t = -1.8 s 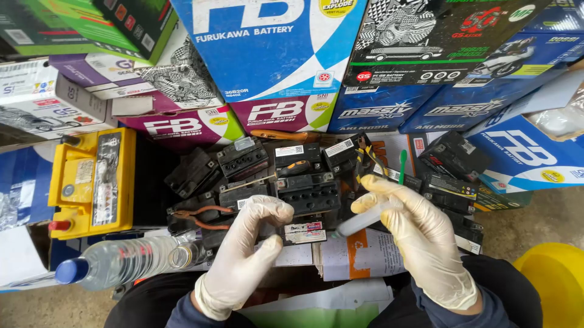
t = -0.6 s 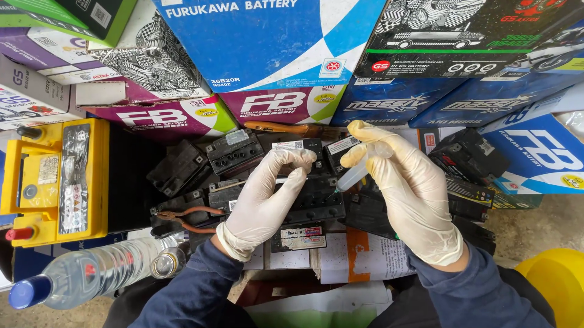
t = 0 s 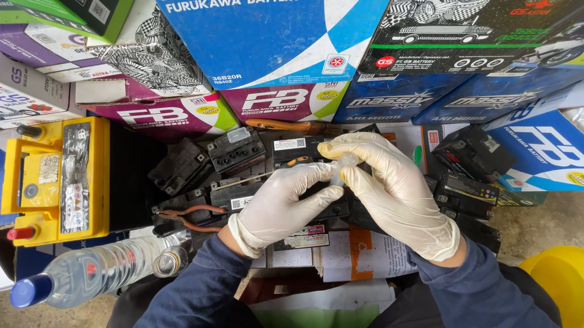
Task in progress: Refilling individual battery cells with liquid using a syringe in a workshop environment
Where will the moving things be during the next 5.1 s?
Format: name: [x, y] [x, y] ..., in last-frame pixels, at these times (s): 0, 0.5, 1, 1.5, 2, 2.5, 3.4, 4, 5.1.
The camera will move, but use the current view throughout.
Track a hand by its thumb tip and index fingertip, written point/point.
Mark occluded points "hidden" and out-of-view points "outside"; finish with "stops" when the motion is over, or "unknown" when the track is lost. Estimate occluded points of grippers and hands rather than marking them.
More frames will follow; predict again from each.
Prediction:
left hand: [339, 191]/[349, 168] [342, 197]/[335, 182] [341, 202]/[337, 183] [341, 196]/[341, 182] [329, 162]/[347, 192] [324, 157]/[338, 191] [323, 159]/[338, 195] [324, 160]/[342, 185] [328, 163]/[347, 136]
right hand: [345, 166]/[327, 152] [341, 163]/[327, 147] [337, 173]/[322, 162] [333, 173]/[321, 163] [335, 169]/[324, 149] [335, 157]/[326, 147] [334, 146]/[325, 143] stops

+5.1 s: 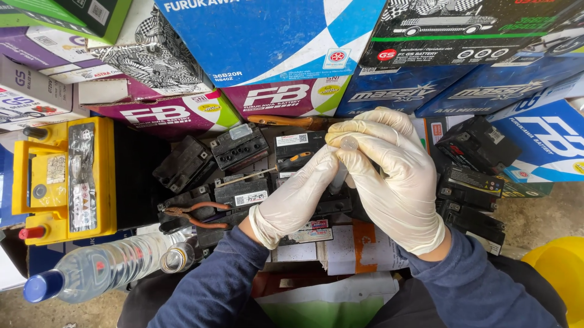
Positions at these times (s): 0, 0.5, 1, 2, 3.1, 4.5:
clear plastic syringe with needle: [342, 164] [351, 160] [348, 161] [346, 164] outside [222, 314]
left hand: [333, 160]/[352, 132] [339, 162]/[357, 177] [338, 160]/[346, 185] [336, 166]/[357, 179] outside [205, 291]/[225, 276]
right hand: [342, 142]/[333, 140] [359, 134]/[348, 131] [354, 134]/[343, 132] [346, 156]/[335, 138] outside outside/[222, 299]

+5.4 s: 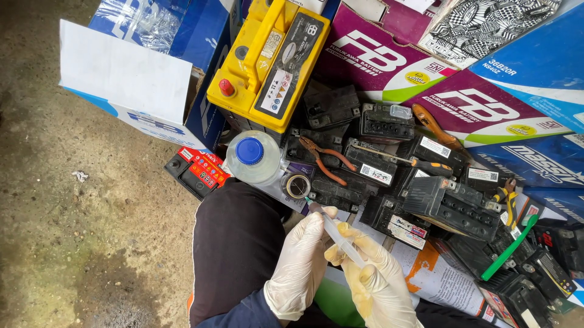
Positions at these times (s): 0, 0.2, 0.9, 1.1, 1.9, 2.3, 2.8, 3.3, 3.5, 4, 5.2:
clear plastic syringe with needle: [338, 237] [336, 234] [332, 228] [331, 227] [326, 220] [330, 223] [463, 260] outside [577, 222] [579, 216] [559, 198]
left hand: [317, 216]/[336, 214] [316, 214]/[336, 213] [317, 213]/[335, 210] [316, 212]/[334, 209] [312, 210]/[330, 205] [314, 210]/[335, 207] [457, 243]/[493, 266] [551, 178]/[555, 180] [534, 180]/[540, 183] [540, 200]/[546, 190] [536, 215]/[546, 204]
right hand: [373, 271]/[341, 228] [365, 265]/[341, 227] [356, 256]/[337, 224] [350, 252]/[337, 224] [341, 236]/[332, 218] [338, 243]/[333, 223] [471, 289]/[466, 282] outside outside outside/[577, 195] outside/[575, 178]

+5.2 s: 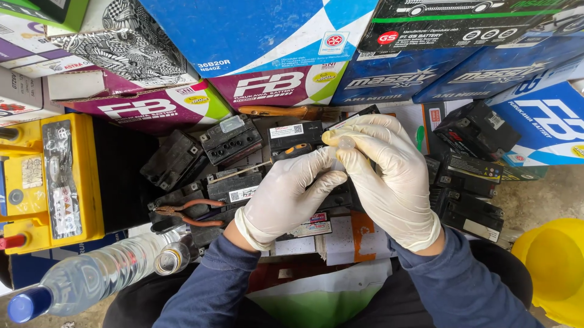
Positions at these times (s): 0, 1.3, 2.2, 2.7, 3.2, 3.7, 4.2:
left hand: [342, 178]/[348, 160] [341, 177]/[349, 159] [340, 176]/[350, 162] [340, 177]/[349, 162] [325, 140]/[328, 175] [338, 146]/[360, 138] [333, 148]/[360, 146]
right hand: [342, 141]/[330, 134] [346, 127]/[336, 124] [343, 133]/[338, 124] [345, 134]/[337, 125] [335, 132]/[333, 123] [345, 137]/[338, 123] [344, 138]/[342, 128]

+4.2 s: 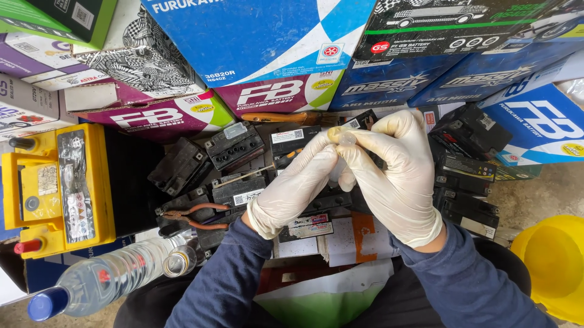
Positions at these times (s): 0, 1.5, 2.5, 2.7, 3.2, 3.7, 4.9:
clear plastic syringe with needle: [341, 156] [350, 153] [350, 150] [349, 150] [349, 150] [346, 153] outside
left hand: [333, 150]/[358, 147] [344, 155]/[357, 169] [341, 155]/[360, 171] [341, 155]/[363, 167] [339, 155]/[361, 162] [339, 155]/[356, 170] outside/[373, 308]
right hand: [343, 140]/[340, 132] [360, 123]/[358, 113] [361, 117]/[359, 107] [360, 115]/[358, 102] [359, 116]/[356, 101] [357, 121]/[352, 107] outside/[336, 255]

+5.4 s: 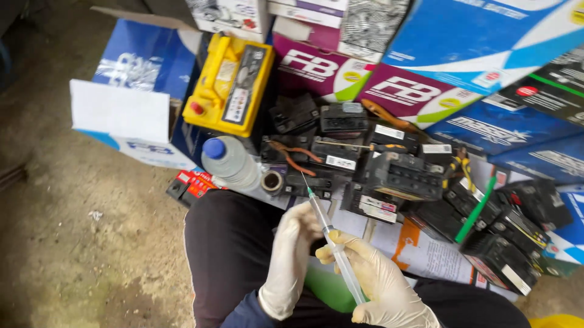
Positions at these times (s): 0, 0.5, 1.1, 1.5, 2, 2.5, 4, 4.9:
clear plastic syringe with needle: [336, 246] [317, 238] [314, 224] [312, 218] [310, 212] [297, 206] [292, 201] [294, 200]
left hand: [294, 224]/[316, 205] [292, 215]/[312, 208] [288, 202]/[305, 197] [286, 202]/[302, 196] [288, 197]/[302, 194] [277, 195]/[297, 192] [277, 195]/[293, 190] [281, 194]/[299, 191]
right hand: [362, 319]/[331, 234] [349, 282]/[309, 223] [342, 245]/[303, 209] [338, 230]/[303, 205] [329, 220]/[300, 201] [309, 212]/[290, 197] [295, 205]/[287, 195] [302, 203]/[292, 196]

